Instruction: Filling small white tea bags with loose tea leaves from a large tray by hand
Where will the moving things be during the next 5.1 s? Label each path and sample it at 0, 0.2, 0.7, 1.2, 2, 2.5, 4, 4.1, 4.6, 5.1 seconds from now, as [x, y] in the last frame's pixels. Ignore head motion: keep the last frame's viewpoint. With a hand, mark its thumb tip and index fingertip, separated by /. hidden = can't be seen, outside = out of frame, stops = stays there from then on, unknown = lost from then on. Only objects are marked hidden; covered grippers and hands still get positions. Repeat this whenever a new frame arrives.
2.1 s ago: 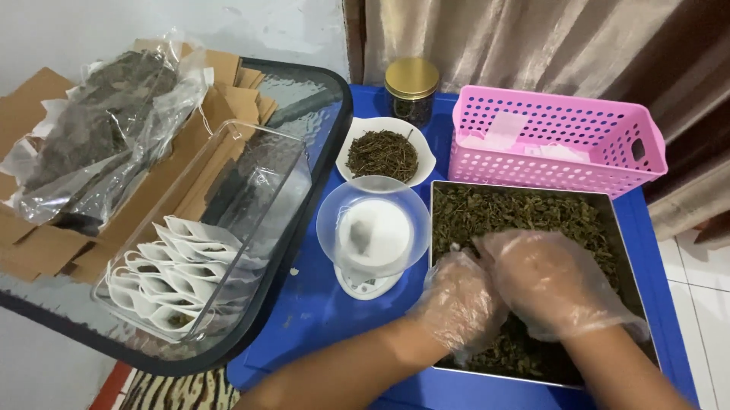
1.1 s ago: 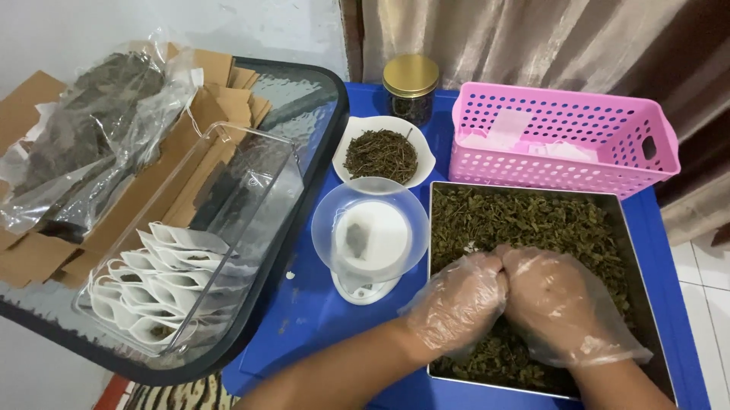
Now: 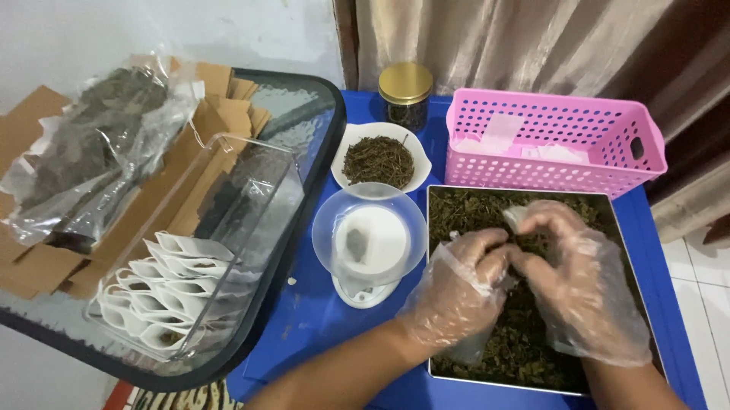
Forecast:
small white tea bag with leaves: [356, 243] [356, 243] [370, 227] [365, 225] [512, 280] [508, 291] [483, 261] [484, 262] [489, 266] [491, 266]
left hand: [501, 276]/[514, 253] [509, 274]/[510, 282] [359, 223]/[365, 213] [358, 222]/[364, 203] [542, 308]/[547, 297] [525, 307]/[526, 295] [509, 275]/[504, 269] [510, 276]/[506, 270] [517, 280]/[511, 275] [513, 281]/[513, 268]
right hand: [522, 250]/[514, 235] [511, 216]/[501, 219] [385, 189]/[379, 182] [389, 222]/[379, 214] [550, 295]/[518, 282] [541, 292]/[545, 293] [525, 335]/[519, 300] [525, 341]/[521, 306] [547, 309]/[531, 302] [526, 294]/[516, 285]

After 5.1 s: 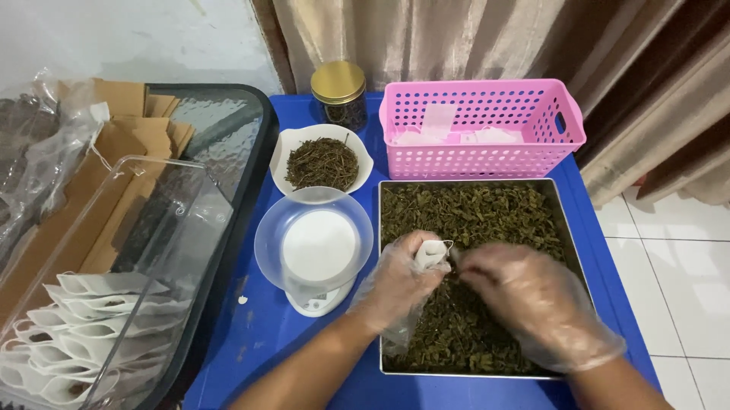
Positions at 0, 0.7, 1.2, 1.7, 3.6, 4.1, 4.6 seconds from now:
small white tea bag with leaves: [431, 256] [444, 275] [439, 273] [441, 263] [431, 249] stops
left hand: [447, 269]/[446, 256] [459, 290]/[461, 269] [448, 291]/[456, 278] [455, 273]/[457, 252] [444, 259]/[447, 248] [441, 258]/[443, 242] [444, 259]/[444, 243]
right hand: [463, 280]/[452, 272] [463, 276]/[453, 248] [455, 289]/[441, 274] [466, 263]/[457, 252] [489, 260]/[472, 245] [477, 282]/[461, 274] [448, 284]/[438, 281]

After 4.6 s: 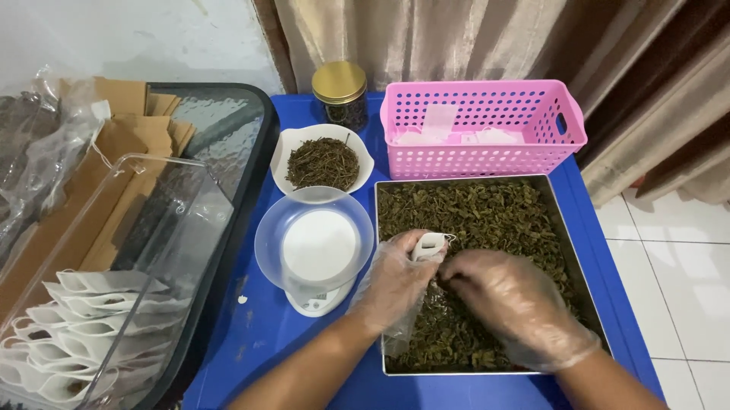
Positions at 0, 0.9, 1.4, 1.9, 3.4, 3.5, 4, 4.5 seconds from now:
small white tea bag with leaves: [429, 247] [444, 267] [442, 263] [437, 245] [442, 262] [442, 263] [437, 266] [441, 255]
left hand: [446, 259]/[446, 244] [454, 281]/[460, 263] [448, 282]/[461, 260] [438, 259]/[448, 244] [449, 278]/[459, 256] [451, 278]/[461, 257] [446, 276]/[458, 259] [427, 263]/[447, 248]
right hand: [450, 285]/[440, 282] [468, 261]/[453, 252] [457, 269]/[445, 253] [478, 252]/[466, 250] [466, 256]/[455, 246] [464, 259]/[452, 244] [450, 274]/[442, 254] [457, 270]/[447, 256]

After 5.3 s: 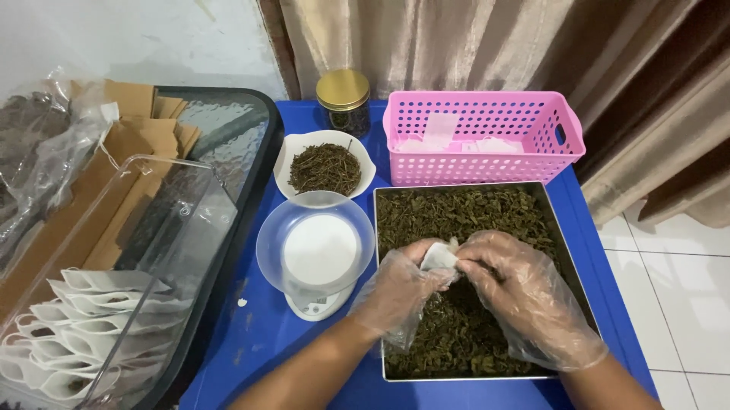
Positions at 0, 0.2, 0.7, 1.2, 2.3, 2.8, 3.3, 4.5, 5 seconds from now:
small white tea bag with leaves: [438, 259] [441, 261] [445, 258] [439, 263] [458, 260] [318, 247] [310, 257] stops
left hand: [456, 276]/[457, 255] [456, 279]/[455, 259] [455, 273]/[458, 254] [437, 266]/[448, 262] [458, 302]/[461, 277] [439, 332]/[443, 316] [407, 341]/[412, 324] [413, 349]/[417, 357] [428, 302]/[433, 295]
right hand: [458, 267]/[451, 260] [458, 266]/[454, 262] [470, 263]/[458, 259] [446, 281]/[438, 267] [471, 251]/[468, 243] [333, 236]/[324, 222] [409, 273]/[410, 282] [442, 294]/[440, 299] [402, 246]/[390, 236]

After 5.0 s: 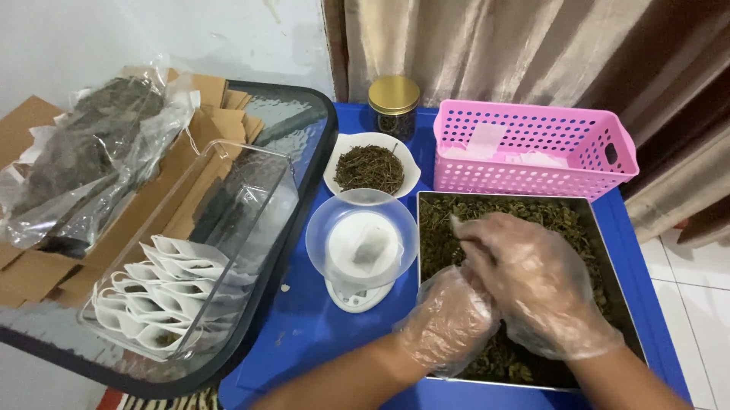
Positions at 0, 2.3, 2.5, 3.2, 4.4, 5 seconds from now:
small white tea bag with leaves: [370, 247] [175, 253] [183, 247] hidden [190, 242] [199, 244]
left hand: [475, 302]/[480, 296] [166, 359]/outside [167, 346]/[8, 340] [164, 348]/outside [155, 364]/[4, 354] [139, 378]/[63, 345]
right hand: [464, 243]/[452, 233] [146, 228]/[140, 243] [156, 224]/[149, 235] [193, 251]/[217, 263] [88, 230]/[152, 249] [81, 240]/[159, 256]

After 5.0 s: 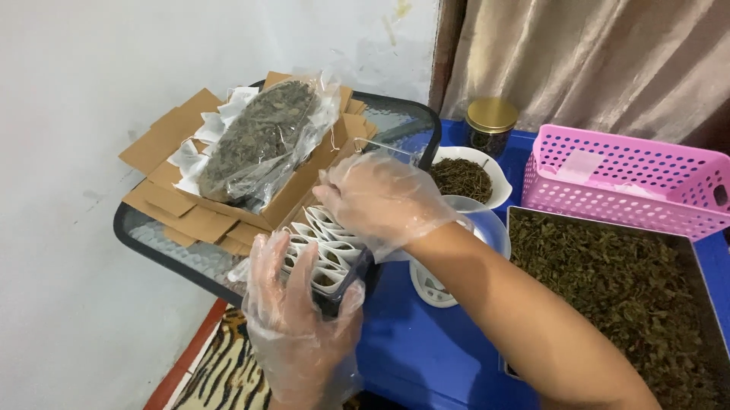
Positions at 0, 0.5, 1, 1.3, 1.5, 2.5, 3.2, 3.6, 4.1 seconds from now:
empty white tea bag: hidden hidden hidden hidden hidden hidden [614, 170] [634, 150] [708, 155]
left hand: [353, 283]/[313, 250] [588, 376]/[568, 372] [609, 401]/[633, 386] outside/[637, 398] outside/[696, 315] [601, 175]/[596, 166] [598, 169]/[594, 162] [633, 157]/[622, 152] [699, 177]/[702, 166]
right hand: [316, 186]/[348, 208] [534, 263]/[527, 243] [638, 329]/[636, 331] [652, 304]/[649, 312] [677, 206]/[670, 207] [589, 196]/[592, 192] [628, 166]/[630, 165] [649, 149]/[646, 144] [726, 157]/[718, 164]

